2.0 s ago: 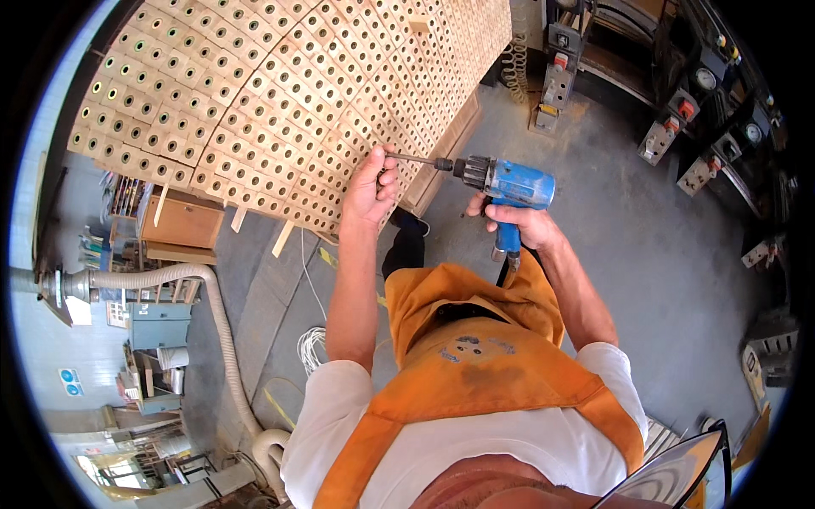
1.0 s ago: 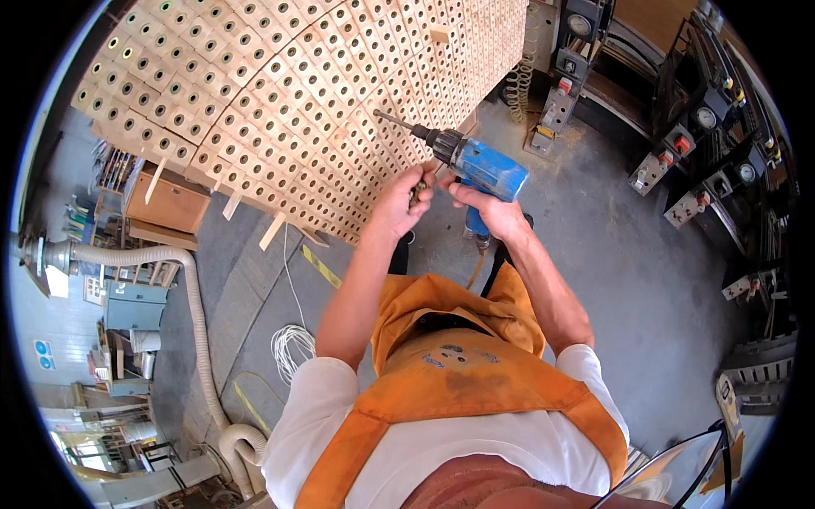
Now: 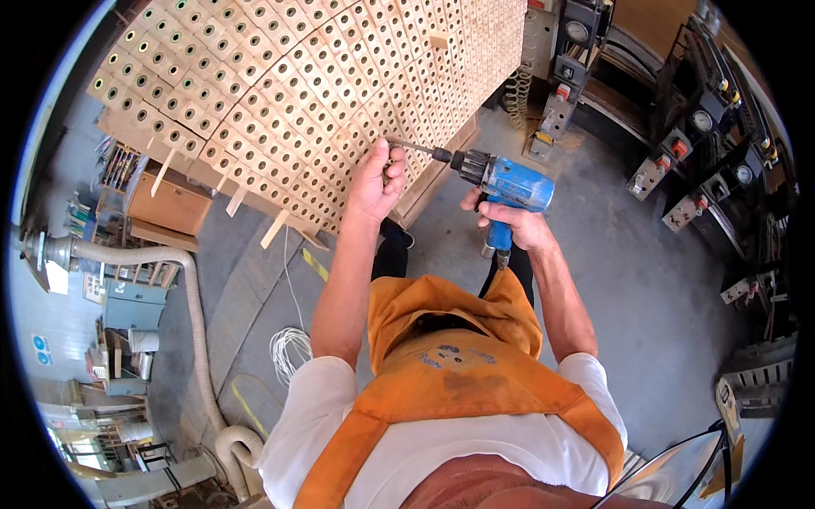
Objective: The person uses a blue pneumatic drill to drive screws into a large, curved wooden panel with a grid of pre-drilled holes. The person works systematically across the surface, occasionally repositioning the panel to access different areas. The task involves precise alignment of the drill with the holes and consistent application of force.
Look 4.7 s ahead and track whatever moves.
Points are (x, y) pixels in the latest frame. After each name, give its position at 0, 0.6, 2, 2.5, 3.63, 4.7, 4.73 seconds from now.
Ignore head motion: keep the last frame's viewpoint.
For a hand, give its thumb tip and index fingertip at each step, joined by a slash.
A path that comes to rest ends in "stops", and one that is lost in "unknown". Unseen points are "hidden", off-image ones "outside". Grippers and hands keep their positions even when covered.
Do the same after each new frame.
blue pneumatic drill: (512, 183) (502, 182) (487, 174) (500, 189) (506, 193) (472, 170) (469, 173)
handful of brass threaded inserts: (387, 171) (391, 152) (380, 189) (383, 168) (374, 189) (372, 165) (375, 173)
left hand: (379, 138)/(394, 141) (380, 121)/(398, 122) (381, 157)/(393, 157) (374, 132)/(388, 131) (363, 153)/(382, 154) (366, 139)/(382, 137) (372, 148)/(388, 147)
right hand: (481, 206)/(473, 189) (473, 203)/(469, 189) (461, 196)/(458, 179) (468, 210)/(465, 194) (477, 220)/(469, 202) (439, 194)/(436, 178) (436, 196)/(434, 180)

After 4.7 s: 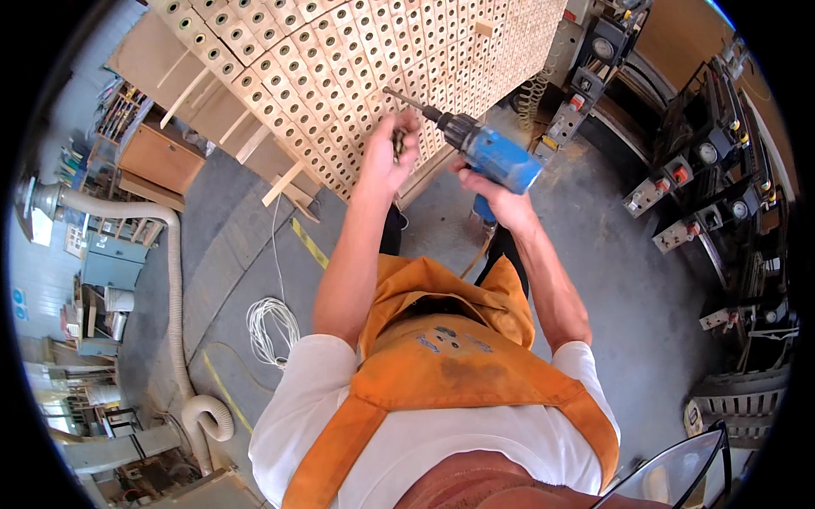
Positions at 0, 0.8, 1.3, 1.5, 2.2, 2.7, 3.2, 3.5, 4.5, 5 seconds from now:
blue pneumatic drill: (495, 157) (505, 177) (521, 193) (521, 192) (488, 168) (484, 164) (515, 160) (522, 197) (562, 306) (555, 277)
handful of brass threaded inserts: (397, 143) (382, 184) (398, 161) (399, 163) (382, 141) (414, 225) (406, 264) (401, 288) hidden hidden
left hand: (398, 117)/(414, 119) (377, 147)/(394, 153) (389, 122)/(407, 129) (393, 124)/(410, 131) (378, 107)/(392, 100) (420, 202)/(430, 202) (433, 263)/(440, 269) (398, 269)/(413, 278) (460, 309)/(462, 317) (509, 277)/(503, 292)
right hand: (460, 173)/(459, 158) (472, 196)/(470, 177) (491, 212)/(485, 195) (494, 213)/(486, 196) (454, 183)/(451, 166) (451, 184)/(448, 170) (477, 177)/(473, 161) (488, 207)/(485, 194) (553, 292)/(549, 289) (544, 268)/(542, 266)

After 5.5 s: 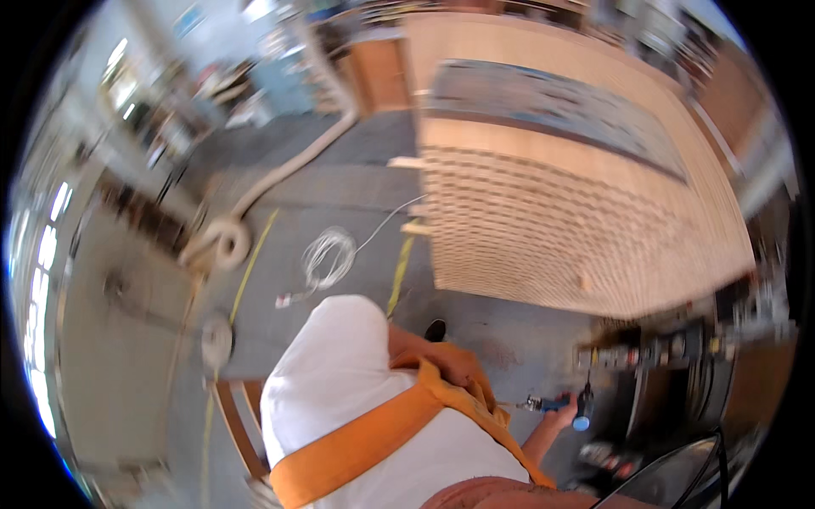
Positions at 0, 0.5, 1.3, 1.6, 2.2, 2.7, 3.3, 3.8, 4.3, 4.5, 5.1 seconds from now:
blue pneumatic drill: (582, 410) (589, 399) (598, 385) (555, 402) (556, 379) (562, 364) (612, 405) (688, 331) (700, 292) stops
blue-gray metal plate with holes: (560, 108) (560, 108) (560, 108) (562, 118) (556, 117) (563, 115) (501, 101) (506, 101) (498, 114) (496, 109) (527, 119)
left hand: (479, 395)/(480, 398) (494, 369)/(494, 367) (401, 14)/(415, 23) (451, 51)/(458, 64) (443, 41)/(455, 57) (495, 71)/(478, 48) (420, 63)/(378, 67) (427, 58)/(381, 63) (412, 59)/(366, 67) (415, 58)/(369, 70) (444, 56)/(391, 64)
right hand: (572, 389)/(570, 391) (575, 392)/(573, 391) (593, 371)/(590, 373) (555, 388)/(550, 389) (555, 365)/(552, 366) (554, 346)/(550, 348) (608, 390)/(607, 393) (682, 319)/(683, 320) (693, 277)/(694, 276) (692, 277)/(693, 274) (688, 278)/(687, 276)

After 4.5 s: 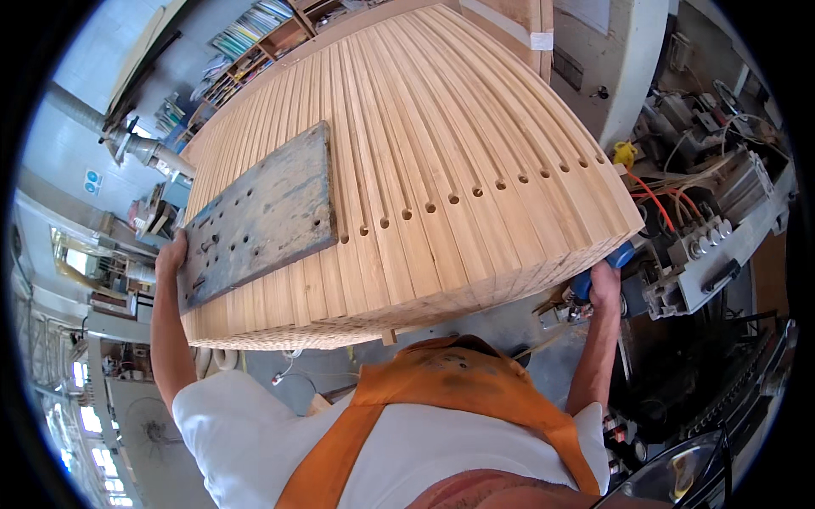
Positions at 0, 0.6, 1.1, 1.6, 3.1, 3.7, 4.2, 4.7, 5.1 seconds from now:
blue pneumatic drill: (616, 256) (610, 263) (603, 262) (591, 250) (589, 246) (597, 246) (609, 338) (581, 407) (569, 434)
blue-gray metal plate with holes: (255, 216) (270, 215) (301, 202) (364, 169) (394, 150) (387, 130) stops
left hand: (182, 229)/(173, 250) (186, 224)/(172, 249) (201, 212)/(182, 239) (237, 181)/(211, 215) (250, 177)/(222, 207) (231, 185)/(209, 195) (499, 390)/(502, 386) (507, 420)/(515, 418) (522, 446)/(531, 440)
right hand: (588, 244)/(597, 230) (581, 249)/(588, 237) (572, 249)/(579, 236) (567, 246)/(570, 239) (564, 242)/(567, 234) (573, 248)/(575, 238) (583, 336)/(591, 321) (552, 407)/(564, 395) (553, 442)/(560, 441)

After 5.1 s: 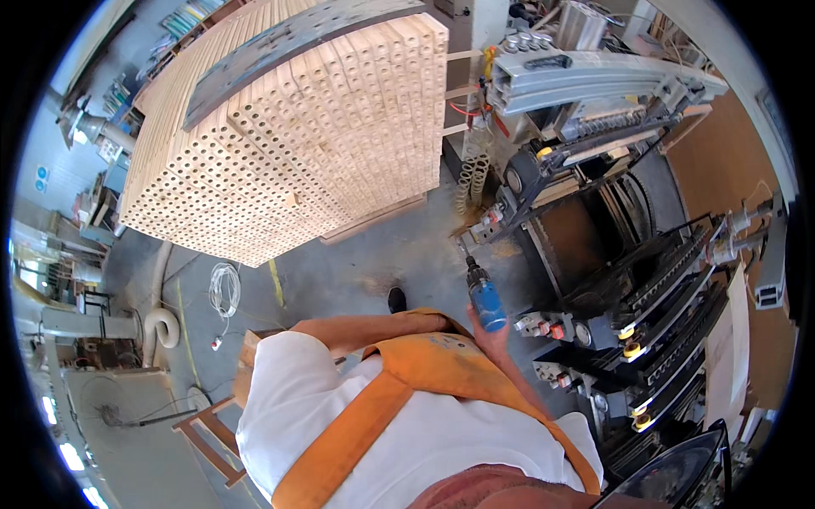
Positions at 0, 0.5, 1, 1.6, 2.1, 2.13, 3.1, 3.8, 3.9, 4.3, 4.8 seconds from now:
blue pneumatic drill: (485, 300) (491, 300) (498, 282) (502, 244) (494, 243) (490, 243) (485, 186) (481, 181) (482, 180) (497, 196) (503, 204)
handful of brass threaded inserts: hidden (422, 307) (424, 316) (410, 168) (427, 168) (427, 169) (425, 129) (418, 168) (418, 164) (413, 134) (427, 140)
left hand: (443, 331)/(452, 327) (437, 294)/(439, 312) (438, 297)/(447, 302) (425, 147)/(435, 157) (441, 149)/(443, 162) (441, 150)/(443, 163) (431, 104)/(446, 105) (430, 149)/(440, 155) (429, 146)/(441, 152) (424, 113)/(434, 119) (440, 119)/(446, 130)
right hand: (468, 308)/(478, 311) (477, 309)/(485, 311) (480, 291)/(483, 288) (472, 249)/(479, 230) (468, 245)/(475, 234) (466, 247)/(474, 237) (456, 181)/(462, 170) (453, 177)/(458, 170) (454, 177)/(458, 167) (468, 195)/(472, 183) (477, 208)/(481, 193)

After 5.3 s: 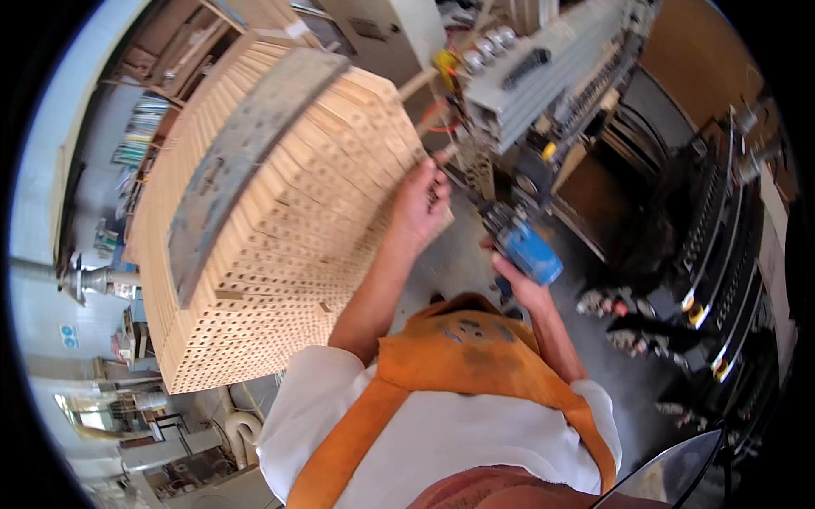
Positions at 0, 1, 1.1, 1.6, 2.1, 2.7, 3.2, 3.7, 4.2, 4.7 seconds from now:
blue pneumatic drill: (525, 249) (510, 219) (508, 218) (507, 217) (541, 235) (530, 241) (514, 212) (507, 210) (525, 228) (538, 236)
handful of brass threaded inserts: (433, 193) (425, 211) (429, 223) (425, 220) (418, 196) (424, 178) (426, 196) (433, 225) (407, 189) (418, 177)
left hand: (426, 162)/(441, 159) (427, 184)/(440, 182) (432, 198)/(443, 198) (427, 189)/(440, 188) (415, 163)/(432, 166) (419, 144)/(436, 144) (426, 165)/(442, 161) (436, 199)/(451, 196) (400, 157)/(416, 157) (422, 144)/(433, 149)
right hand: (494, 258)/(492, 244) (479, 231)/(478, 218) (478, 229)/(477, 217) (478, 229)/(478, 209) (512, 249)/(507, 235) (493, 248)/(492, 232) (480, 223)/(479, 211) (476, 223)/(475, 209) (495, 246)/(494, 225) (504, 248)/(501, 232)

